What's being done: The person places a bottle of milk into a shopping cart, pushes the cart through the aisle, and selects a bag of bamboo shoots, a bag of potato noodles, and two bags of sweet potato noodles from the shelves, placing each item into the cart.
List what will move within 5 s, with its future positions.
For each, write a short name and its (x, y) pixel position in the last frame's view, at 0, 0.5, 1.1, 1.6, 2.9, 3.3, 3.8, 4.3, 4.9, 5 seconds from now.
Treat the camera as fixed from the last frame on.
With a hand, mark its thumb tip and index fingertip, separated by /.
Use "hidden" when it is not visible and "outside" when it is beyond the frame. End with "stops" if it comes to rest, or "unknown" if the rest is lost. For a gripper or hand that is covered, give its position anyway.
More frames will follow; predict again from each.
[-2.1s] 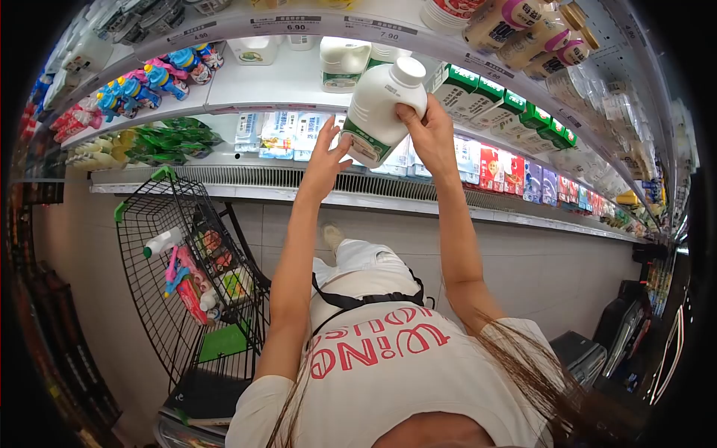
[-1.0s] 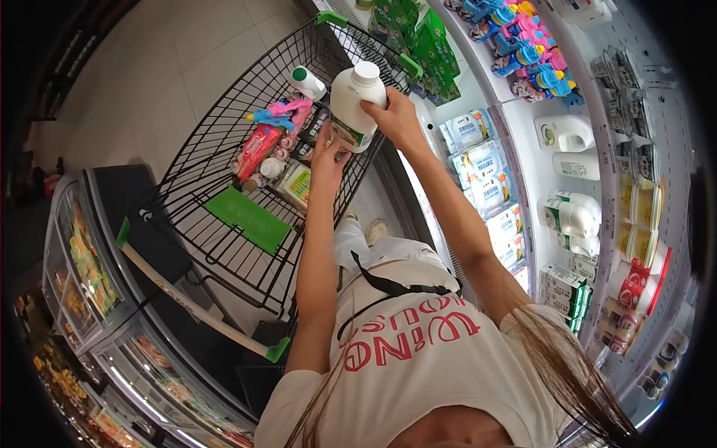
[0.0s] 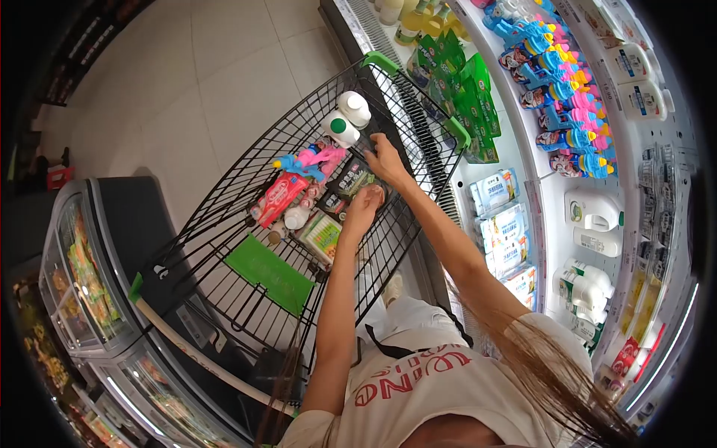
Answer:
black wire shopping cart with green trim: (314, 202) (313, 221) (323, 240) (362, 271) (462, 395) (459, 417) (449, 441) outside outside outside
left hand: (378, 196)/(375, 186) (355, 319)/(352, 315) (373, 337)/(364, 322) (361, 421)/(356, 407) outside outside outside outside outside outside
right hand: (367, 153)/(373, 138) (372, 318)/(374, 306) (378, 338)/(378, 322) (368, 419)/(369, 400) outside outside outside outside outside outside

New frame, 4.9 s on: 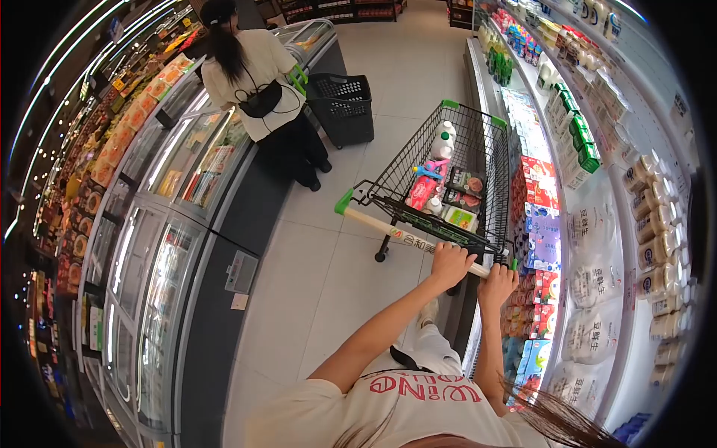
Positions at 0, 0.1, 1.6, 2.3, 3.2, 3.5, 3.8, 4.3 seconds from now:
black wire shopping cart with green trim: (443, 185) (438, 192) (379, 440) outside outside outside outside outside
left hand: (474, 255)/(461, 257) (472, 262)/(459, 263) (420, 427)/(412, 424) outside outside outside outside outside
right hand: (490, 276)/(494, 272) (487, 283)/(490, 279) (433, 440)/(438, 441) outside outside outside outside outside

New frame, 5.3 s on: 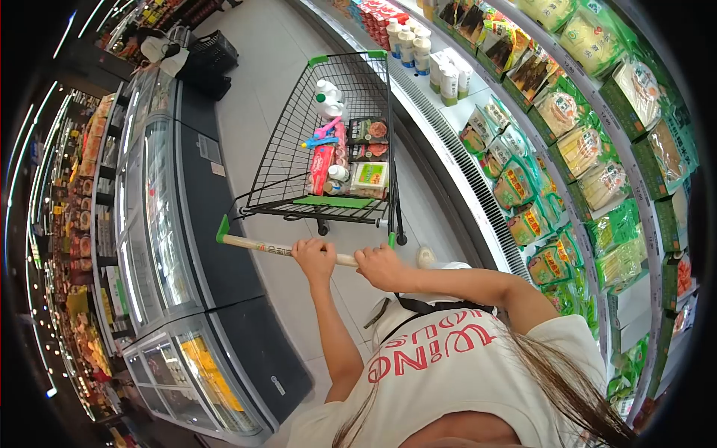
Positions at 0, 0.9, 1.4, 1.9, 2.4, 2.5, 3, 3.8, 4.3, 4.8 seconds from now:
black wire shopping cart with green trim: (334, 151) (350, 213) (359, 218) (382, 207) (388, 174) stops
green bag of bamboo shoots: (583, 148) (583, 148) (583, 148) (583, 148) (583, 148) (583, 148) (573, 156) (577, 156) (581, 160) (590, 167)
left hand: (327, 244)/(326, 249) (328, 319)/(326, 320) (335, 317)/(318, 310) (346, 288)/(316, 285) (523, 194)/(523, 181) (556, 179)/(558, 164) (572, 170)/(573, 154) (598, 132)/(596, 127) (581, 132)/(582, 133) (600, 141)/(600, 142)
right hand: (360, 271)/(365, 260) (390, 289)/(389, 274) (390, 308)/(389, 295) (418, 267)/(414, 249) (552, 196)/(554, 189) (592, 181)/(594, 178) (606, 162)/(610, 166) (572, 167)/(578, 171) (579, 179)/(589, 185) (585, 184)/(577, 180)

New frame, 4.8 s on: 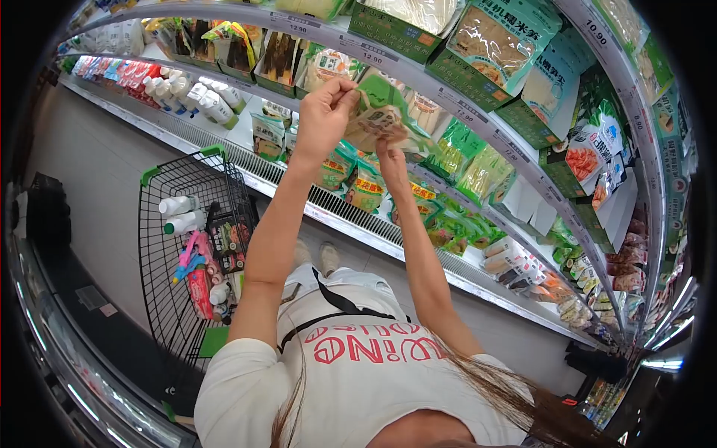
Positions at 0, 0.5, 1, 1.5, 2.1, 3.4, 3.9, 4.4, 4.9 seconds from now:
black wire shopping cart with green trim: (199, 269) (199, 269) (199, 269) (199, 269) (199, 269) (204, 296) (239, 313) (321, 341) (371, 359)
green bag of bamboo shoots: (379, 114) (260, 251) (215, 281) (222, 314) (221, 270) (374, 263) stops
left hand: (357, 93)/(359, 93) (266, 266)/(254, 249) (221, 292)/(218, 284) (233, 316)/(225, 322) (229, 274)/(223, 272) (261, 306)/(262, 302) (289, 324)/(286, 320) (331, 345)/(328, 338) (363, 358)/(357, 350)
right hand: (379, 140)/(372, 137) (284, 245)/(288, 252) (226, 268)/(232, 257) (228, 265)/(227, 264) (227, 266)/(226, 263) (258, 302)/(256, 295) (286, 322)/(281, 312) (323, 343)/(317, 332) (364, 353)/(360, 346)

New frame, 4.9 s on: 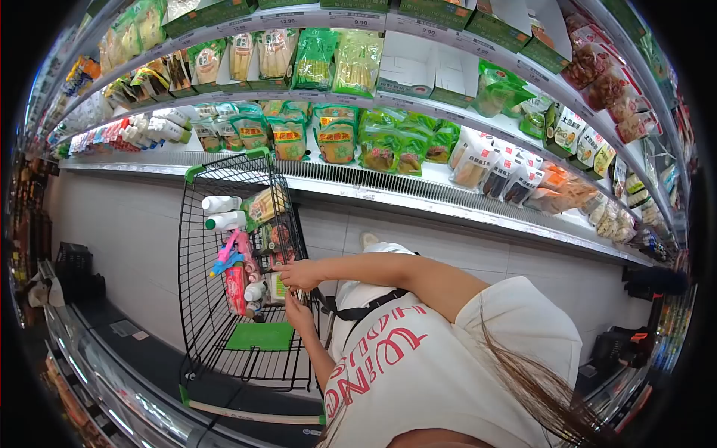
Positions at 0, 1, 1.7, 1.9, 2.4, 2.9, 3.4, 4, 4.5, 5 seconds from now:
black wire shopping cart with green trim: (247, 274) (289, 279) (338, 295) (347, 298) (356, 294) stops
white and green bag of potato noodles: (567, 133) (567, 133) (567, 133) (567, 133) (567, 133) (567, 133) (569, 140) (581, 156) (521, 191) (398, 271)
left hand: (293, 297)/(286, 289) (359, 304)/(350, 300) (428, 311)/(420, 304) (444, 309)/(435, 301) (461, 306)/(452, 304) (556, 159)/(555, 151) (572, 121)/(570, 120) (594, 155)/(591, 154) (536, 214)/(523, 202) (413, 281)/(402, 277)
right hand: (293, 292)/(289, 284) (375, 297)/(356, 292) (655, 331)/(638, 331) (657, 326)/(647, 321) (665, 290)/(659, 282) (631, 215)/(628, 217) (589, 171)/(589, 163) (590, 170)/(588, 164) (549, 187)/(542, 189) (416, 259)/(408, 251)

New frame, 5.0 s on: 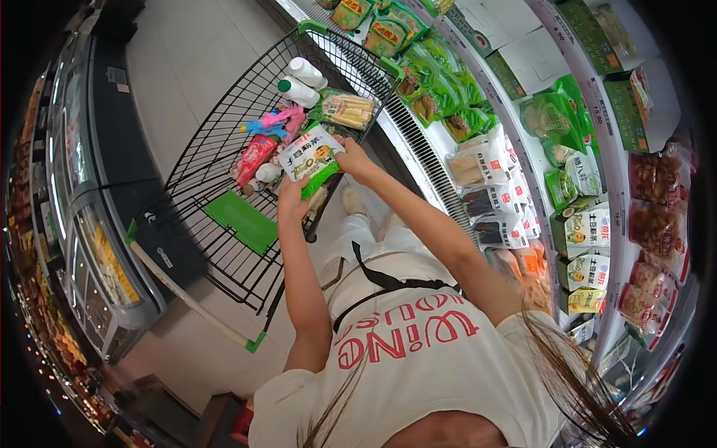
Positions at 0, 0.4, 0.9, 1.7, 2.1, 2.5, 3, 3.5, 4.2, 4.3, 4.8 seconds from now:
black wire shopping cart with green trim: (274, 168) (274, 168) (276, 163) (302, 225) (343, 261) (372, 304) (413, 343) stops
white and green bag of potato noodles: (311, 159) (330, 118) (344, 143) stops
yellow and red bag of sweet potato noodles: (587, 301) (587, 301) (587, 301) (587, 301) (587, 301) (587, 301) (587, 301) (579, 306) (569, 334) (570, 355) (488, 377)
left hand: (309, 173)/(307, 163) (339, 146)/(335, 145) (333, 203)/(333, 190) (366, 277)/(353, 281) (385, 310)/(373, 314) (403, 340)/(392, 343) (501, 347)/(505, 342) (581, 299)/(589, 290) (573, 324)/(574, 324) (572, 353)/(575, 349) (474, 381)/(473, 368)
right hand: (329, 155)/(333, 146) (341, 129)/(344, 117) (335, 191)/(339, 185) (373, 281)/(377, 264) (389, 313)/(392, 296) (404, 340)/(408, 325) (510, 365)/(516, 350) (579, 328)/(583, 316) (566, 352)/(570, 348) (568, 368)/(572, 367) (506, 388)/(500, 377)

